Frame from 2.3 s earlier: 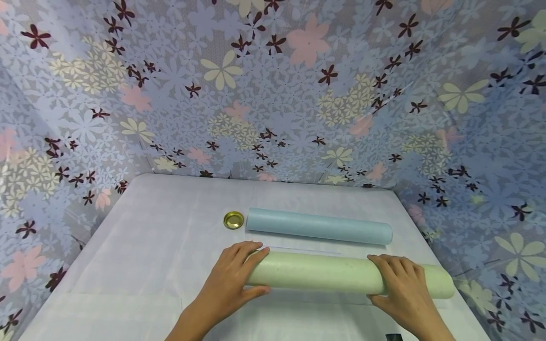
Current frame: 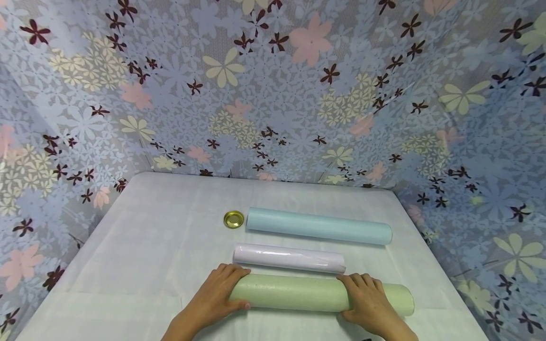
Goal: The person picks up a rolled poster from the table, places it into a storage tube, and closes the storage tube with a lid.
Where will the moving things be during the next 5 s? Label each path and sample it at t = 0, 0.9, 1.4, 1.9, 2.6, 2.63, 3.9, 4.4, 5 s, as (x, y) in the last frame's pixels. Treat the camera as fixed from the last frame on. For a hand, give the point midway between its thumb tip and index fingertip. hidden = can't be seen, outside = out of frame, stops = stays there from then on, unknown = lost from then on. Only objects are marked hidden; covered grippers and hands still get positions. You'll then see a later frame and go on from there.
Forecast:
left hand: (257, 287) (262, 266) (271, 249) (279, 244) (285, 245) (285, 245) (283, 252) stops
right hand: (345, 294) (354, 274) (357, 252) (357, 236) (354, 226) (354, 226) (347, 225) (344, 225) (343, 227)

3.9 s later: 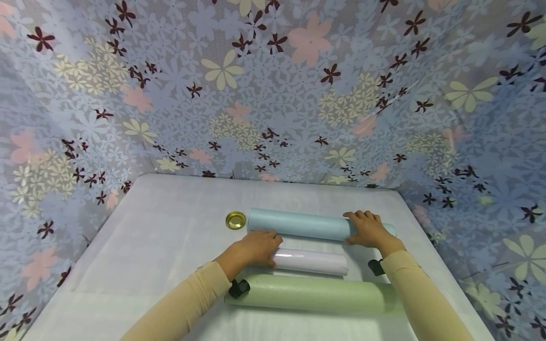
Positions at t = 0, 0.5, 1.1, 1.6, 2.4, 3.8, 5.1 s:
light blue storage tube: (322, 226) (321, 225) (322, 225) (321, 228) (322, 230) (331, 221) (342, 214)
rolled white poster: (292, 260) (290, 256) (291, 257) (288, 258) (285, 256) (273, 237) (245, 215)
left hand: (284, 254) (282, 254) (283, 256) (280, 256) (279, 253) (267, 236) (241, 216)
right hand: (350, 226) (347, 227) (346, 229) (346, 231) (347, 233) (357, 225) (370, 218)

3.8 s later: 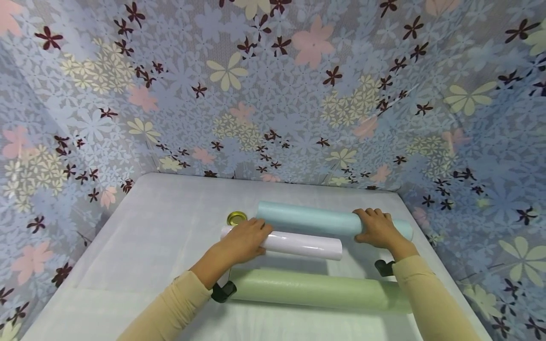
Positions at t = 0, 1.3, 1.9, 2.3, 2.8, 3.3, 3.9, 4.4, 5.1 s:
light blue storage tube: (334, 222) (346, 215) (353, 213) (358, 210) (362, 209) (369, 210) (374, 211) stops
rolled white poster: (282, 242) (254, 224) (243, 221) (235, 218) (222, 215) (209, 210) (198, 207) (193, 205) (200, 207)
left hand: (276, 242) (250, 225) (240, 221) (231, 218) (219, 216) (206, 212) (197, 210) (194, 208) (199, 210)
right hand: (359, 224) (373, 219) (380, 216) (386, 214) (391, 213) (397, 214) (403, 215) (407, 217) (405, 219)

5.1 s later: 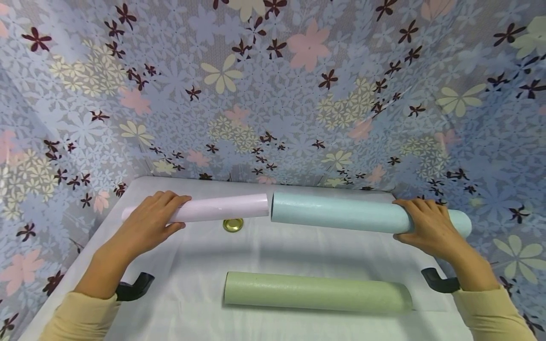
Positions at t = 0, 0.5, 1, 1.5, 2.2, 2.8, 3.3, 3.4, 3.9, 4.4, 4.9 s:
light blue storage tube: (371, 215) (368, 215) (365, 216) (362, 218) (357, 221) (350, 222) (346, 224) (344, 224) (337, 224) stops
rolled white poster: (196, 210) (203, 211) (210, 213) (223, 214) (238, 215) (245, 217) (249, 218) (251, 218) (255, 218) stops
left hand: (195, 213) (200, 213) (205, 214) (217, 216) (230, 216) (236, 217) (241, 218) (243, 218) stops
right hand: (401, 219) (398, 219) (395, 219) (392, 220) (386, 222) (380, 224) (375, 225) (374, 226) (369, 225) stops

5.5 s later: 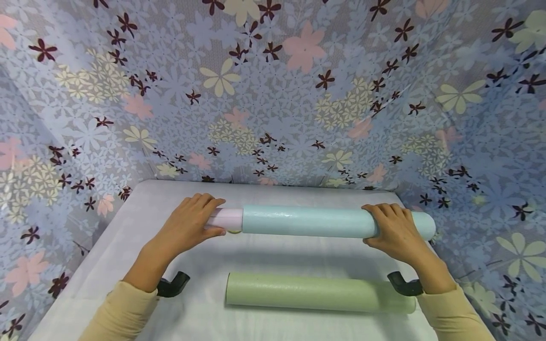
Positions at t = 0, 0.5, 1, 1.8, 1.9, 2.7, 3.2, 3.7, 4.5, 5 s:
rolled white poster: (259, 219) (264, 219) (263, 218) (261, 219) (260, 219) (262, 220) (267, 221) (277, 222) (295, 224) (302, 224)
left hand: (232, 218) (214, 216) (201, 213) (198, 214) (199, 215) (203, 215) (207, 218) (218, 219) (236, 221) (242, 222)

